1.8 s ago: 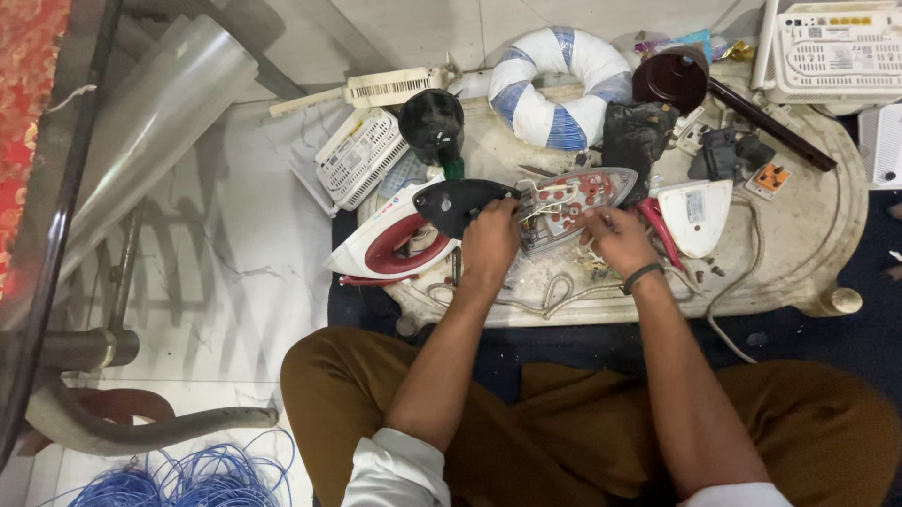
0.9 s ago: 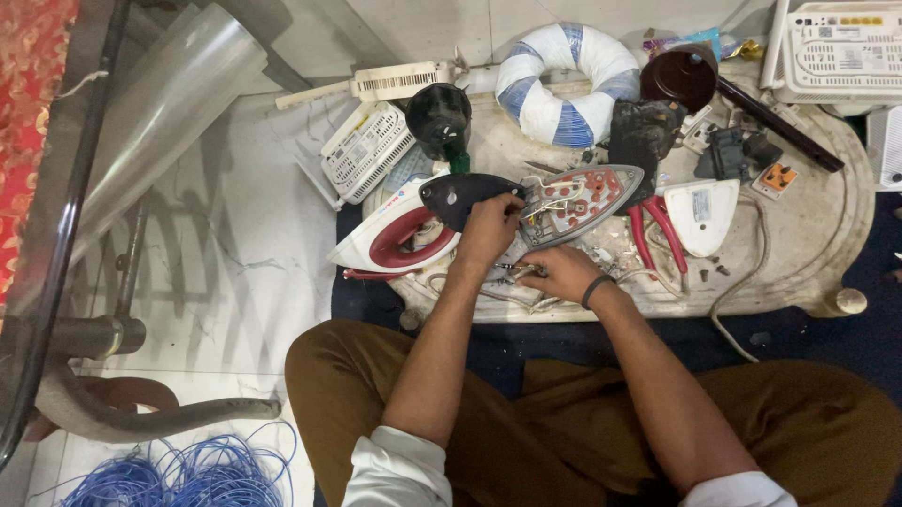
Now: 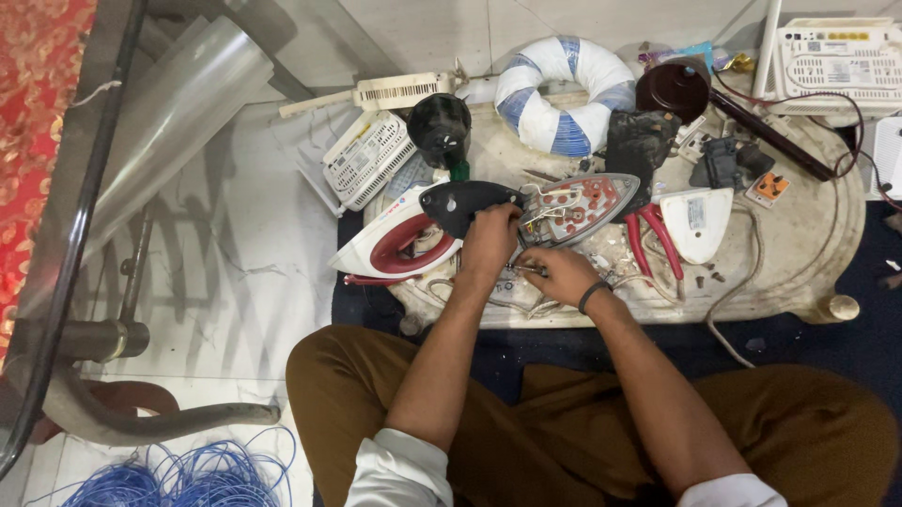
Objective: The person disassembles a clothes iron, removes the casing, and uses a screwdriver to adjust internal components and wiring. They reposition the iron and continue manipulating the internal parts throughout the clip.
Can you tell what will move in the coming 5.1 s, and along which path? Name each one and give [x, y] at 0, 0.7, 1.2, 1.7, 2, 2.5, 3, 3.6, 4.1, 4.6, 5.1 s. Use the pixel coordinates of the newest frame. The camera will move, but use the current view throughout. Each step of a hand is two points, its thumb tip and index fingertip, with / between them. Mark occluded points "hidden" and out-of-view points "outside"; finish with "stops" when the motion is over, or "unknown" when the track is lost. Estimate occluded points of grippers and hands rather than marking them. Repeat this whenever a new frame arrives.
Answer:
black plastic iron cover: [469, 206] [468, 207] [468, 205] [467, 201] [470, 202] [466, 203] [469, 202] [479, 195] stops
metal iron soleplate with wiring: [575, 207] [578, 208] [581, 205] [579, 203] [579, 202] [578, 203] [585, 220] [567, 257] stops
screwdriver with green handle: [533, 269] [540, 254] [541, 251] [541, 248] [542, 249] [540, 247] [547, 242] [553, 243] [560, 223] stops
left hand: [514, 220]/[517, 211] [510, 224]/[522, 217] [509, 221]/[511, 222] [516, 215]/[506, 223] [517, 214]/[506, 223] [512, 215]/[505, 222] [517, 218]/[506, 226] [523, 219]/[514, 219] [520, 223]/[514, 221] stops
right hand: [524, 274]/[523, 263] [541, 260]/[542, 208] [541, 258]/[540, 205] [542, 257]/[541, 208] [543, 256]/[540, 207] [541, 249]/[561, 187] [545, 249]/[562, 229] [537, 254]/[550, 231] [548, 222]/[545, 201] [542, 221]/[542, 209] [541, 220]/[543, 213]

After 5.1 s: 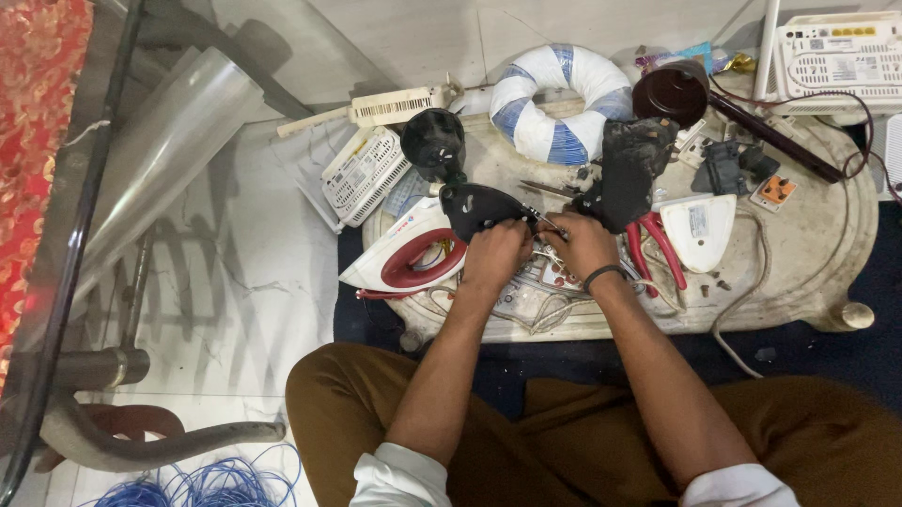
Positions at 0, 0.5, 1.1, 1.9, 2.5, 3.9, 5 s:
black plastic iron cover: [481, 208] [480, 210] [483, 212] [485, 217] [488, 216] [487, 219] [569, 218]
screwdriver with green handle: [560, 232] [561, 234] [553, 273] [553, 263] [553, 263] [551, 263] [601, 239]
left hand: [527, 238]/[522, 237] [529, 240]/[523, 238] [514, 248]/[515, 235] [496, 279]/[500, 271] [495, 271]/[495, 275] [507, 286]/[491, 282] [472, 222]/[474, 213]
right hand: [541, 235]/[543, 227] [543, 237]/[545, 227] [528, 286]/[538, 271] [552, 267]/[544, 261] [544, 272]/[537, 264] [541, 273]/[536, 265] [569, 230]/[589, 244]

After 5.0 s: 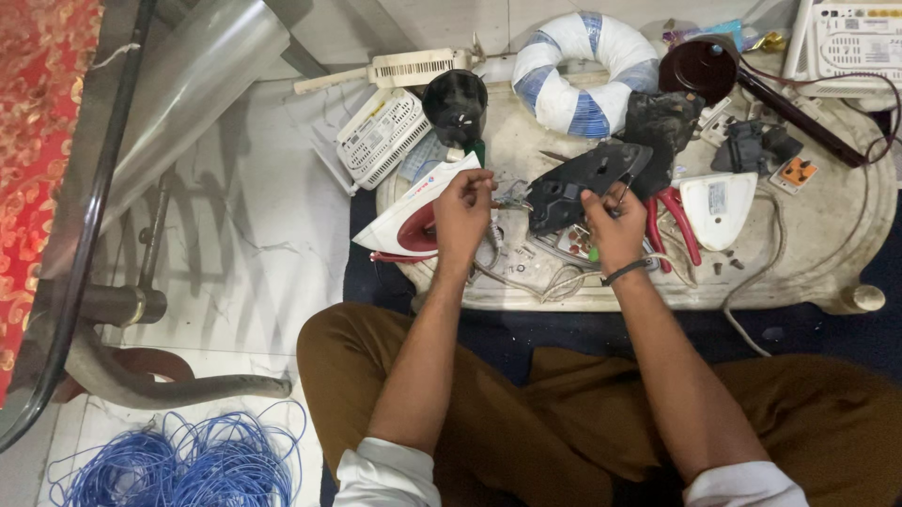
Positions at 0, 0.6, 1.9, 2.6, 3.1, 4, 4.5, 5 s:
black plastic iron cover: [586, 183] [589, 181] [586, 185] [573, 187] [513, 184] [514, 170] [497, 188] [491, 191]
screwdriver with green handle: [617, 206] [617, 205] [620, 203] [599, 214] [584, 211] stops
left hand: [490, 180]/[492, 172] [505, 200]/[507, 208] [483, 239]/[471, 233] [521, 222]/[522, 179] [531, 226]/[515, 190] [519, 205]/[497, 188] [503, 225]/[492, 248] [520, 231]/[503, 262]
right hand: [586, 195]/[605, 210] [589, 193]/[606, 211] [592, 191]/[607, 211] [571, 206]/[585, 181] [562, 201]/[561, 184] [565, 211]/[560, 192] stops

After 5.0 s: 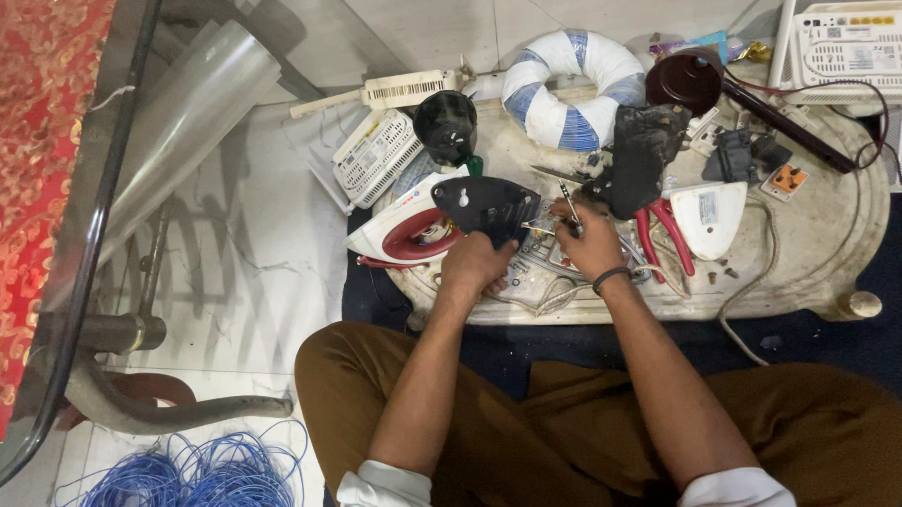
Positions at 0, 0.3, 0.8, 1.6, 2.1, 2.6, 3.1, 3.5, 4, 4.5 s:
screwdriver with green handle: [575, 220] [575, 216] [577, 216] [575, 218] [573, 218] [571, 220] [574, 219] [605, 210] [595, 215] [605, 211]
left hand: [516, 246]/[500, 277] [526, 233]/[524, 218] [526, 235]/[532, 218] [528, 233]/[534, 219] [523, 231]/[524, 222] stops
right hand: [557, 226]/[554, 208] [556, 226]/[554, 207] [560, 219]/[555, 204] [557, 223]/[553, 205] [557, 225]/[550, 209] [558, 227]/[549, 211] [561, 222]/[554, 211] [586, 209]/[588, 201] [570, 216]/[567, 203] [583, 201]/[578, 200]

